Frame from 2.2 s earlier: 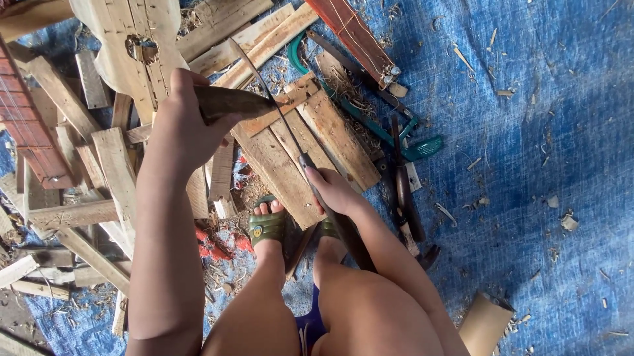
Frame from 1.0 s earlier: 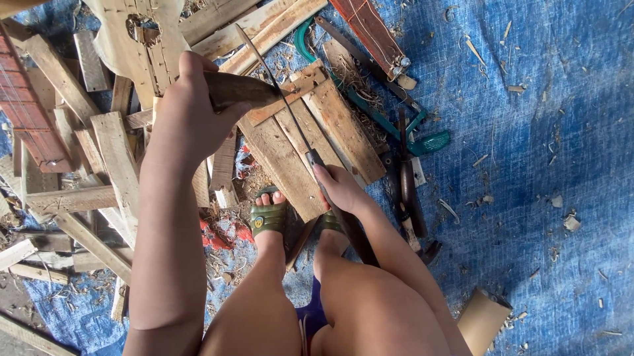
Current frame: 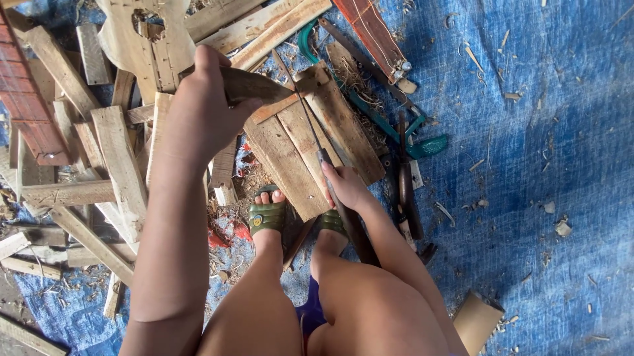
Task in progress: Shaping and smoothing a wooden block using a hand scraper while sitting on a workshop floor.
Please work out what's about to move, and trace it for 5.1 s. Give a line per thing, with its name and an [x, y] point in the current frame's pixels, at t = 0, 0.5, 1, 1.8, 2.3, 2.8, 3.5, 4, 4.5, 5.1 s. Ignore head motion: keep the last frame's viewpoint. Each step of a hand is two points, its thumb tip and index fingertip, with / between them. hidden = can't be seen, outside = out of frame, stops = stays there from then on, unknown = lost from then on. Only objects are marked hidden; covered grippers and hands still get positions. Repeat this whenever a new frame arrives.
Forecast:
dark tapered wooden block: [248, 86] [242, 90] [242, 91] [263, 83] [281, 90] [282, 94] [267, 100] [267, 107] [265, 101] [252, 97]
left hand: [254, 103]/[218, 69] [256, 107]/[218, 74] [245, 114]/[220, 71] [255, 103]/[272, 86] [289, 88]/[282, 27] [288, 83]/[272, 101] [279, 94]/[273, 92] [278, 106]/[281, 96] [276, 101]/[277, 80] [263, 92]/[248, 11]
right hand: [323, 164]/[325, 190] [325, 166]/[326, 190] [328, 170]/[328, 195] [331, 167]/[330, 202] [330, 167]/[327, 199] [332, 165]/[326, 197] [336, 169]/[331, 197] stops

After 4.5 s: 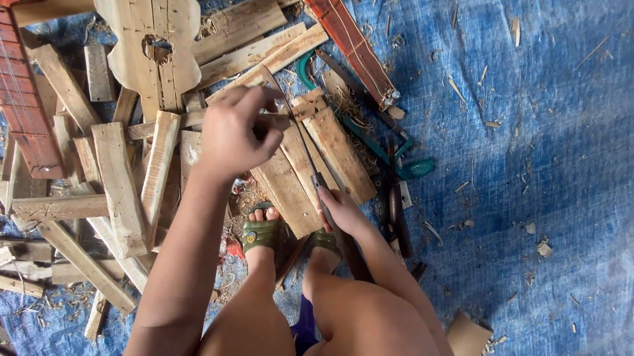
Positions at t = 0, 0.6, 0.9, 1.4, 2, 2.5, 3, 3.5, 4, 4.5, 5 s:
dark tapered wooden block: [265, 123] [256, 118] [243, 111] [245, 115] [256, 119] [259, 121] [260, 124] [256, 121] [247, 118] [203, 109] [232, 127]
left hand: [275, 123]/[277, 105] [265, 115]/[258, 47] [220, 68]/[202, 56] [254, 79]/[244, 100] [282, 101]/[268, 105] [275, 103]/[266, 109] [273, 105]/[265, 112] [260, 100]/[252, 109] [239, 85]/[234, 106] [118, 71]/[133, 86] [192, 92]/[215, 108]

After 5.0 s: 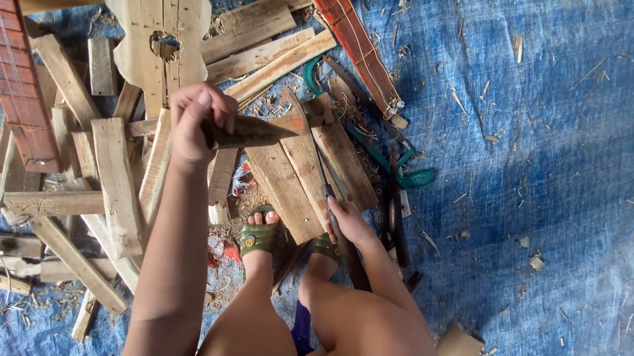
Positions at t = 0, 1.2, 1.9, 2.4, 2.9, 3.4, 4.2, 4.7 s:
long curved knife with dark handle: [328, 191] [329, 197] [328, 196] [335, 205] [327, 195] [327, 190] [316, 185] [316, 182]
dark tapered wooden block: [244, 132] [251, 123] [254, 129] [255, 137] [255, 132] [265, 127] [263, 124] [258, 126]
left hand: [206, 96]/[227, 112] [235, 87]/[247, 107] [241, 93]/[254, 113] [254, 100]/[266, 117] [241, 98]/[252, 116] [256, 94]/[260, 112] [263, 92]/[256, 112] [254, 95]/[245, 115]
right hand: [328, 198]/[325, 219] [330, 203]/[328, 226] [330, 200]/[328, 225] [343, 208]/[336, 231] [331, 203]/[328, 222] [331, 196]/[326, 217] [314, 193]/[319, 218] [318, 187]/[319, 212]

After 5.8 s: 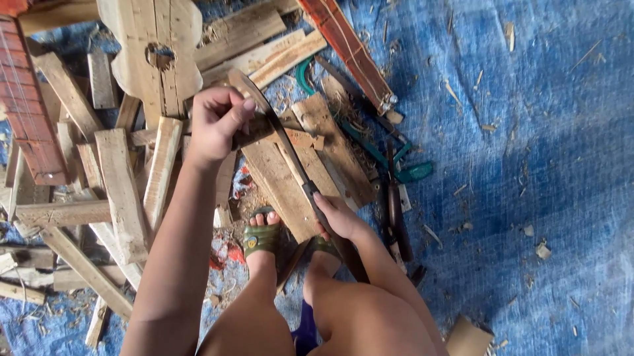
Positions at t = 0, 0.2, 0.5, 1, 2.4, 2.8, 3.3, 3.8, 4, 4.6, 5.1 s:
long curved knife with dark handle: [310, 189] [313, 187] [313, 190] [311, 191] [298, 198] [310, 199] [308, 204] [309, 196] [303, 197] stops
dark tapered wooden block: [252, 132] [255, 131] [256, 131] [252, 131] [217, 128] [230, 135] [228, 137] [231, 135] [230, 137] [229, 138] [227, 133]
left hand: [255, 99]/[246, 121] [257, 103]/[247, 124] [256, 103]/[247, 124] [245, 97]/[239, 118] [189, 76]/[196, 109] [193, 85]/[202, 121] [201, 85]/[207, 121] [197, 83]/[201, 119] [205, 86]/[208, 121] [205, 86]/[208, 121] [154, 88]/[197, 104]
right hand: [314, 195]/[316, 219] [315, 194]/[318, 220] [315, 195]/[318, 218] [312, 199]/[315, 221] [302, 205]/[308, 227] [312, 206]/[315, 226] [313, 210]/[316, 229] [312, 202]/[316, 222] [307, 206]/[311, 226] [309, 205]/[314, 224] [309, 199]/[311, 229]

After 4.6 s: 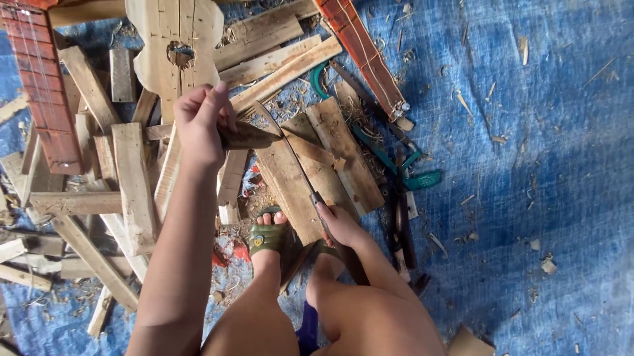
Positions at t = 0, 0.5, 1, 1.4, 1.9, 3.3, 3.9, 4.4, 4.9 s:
dark tapered wooden block: [244, 136] [241, 131] [248, 129] [256, 129] [251, 136] [254, 128] [269, 136] [270, 133] [256, 129]
left hand: [223, 83]/[223, 117] [173, 83]/[214, 100] [228, 89]/[223, 98] [225, 95]/[242, 111] [203, 100]/[234, 122] [227, 91]/[234, 99] [265, 110]/[264, 107] [265, 100]/[268, 101] [222, 89]/[237, 95]
right hand: [317, 206]/[321, 225] [318, 200]/[318, 230] [316, 202]/[318, 230] [316, 201]/[318, 229] [321, 207]/[325, 234] [326, 203]/[319, 231] [328, 207]/[322, 235] [326, 208]/[322, 236] [326, 211]/[324, 240]

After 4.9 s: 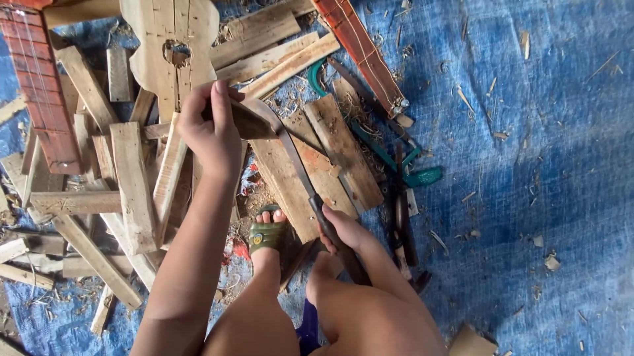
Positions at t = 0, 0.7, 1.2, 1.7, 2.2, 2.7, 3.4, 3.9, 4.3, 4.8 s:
long curved knife with dark handle: [316, 202] [312, 198] [314, 196] [314, 196] [313, 195] [310, 190] [315, 195] [310, 189] [311, 196] [311, 197]
dark tapered wooden block: [248, 122] [254, 124] [233, 117] [220, 115] [234, 114] [242, 123] [248, 127] [248, 126] [240, 127] [233, 125]
left hand: [212, 82]/[227, 88] [240, 91]/[249, 99] [187, 78]/[215, 83] [190, 91]/[174, 66] [223, 103]/[196, 72] [231, 115]/[196, 79] [251, 131]/[229, 85] [250, 134]/[235, 75] [238, 135]/[214, 78] [236, 133]/[210, 77]
right hand: [322, 206]/[321, 234] [317, 203]/[318, 230] [316, 202]/[320, 229] [317, 200]/[316, 225] [315, 203]/[318, 229] [312, 197]/[317, 224] [315, 202]/[318, 222] [312, 196]/[316, 221] [315, 203]/[319, 228] [316, 204]/[320, 226]

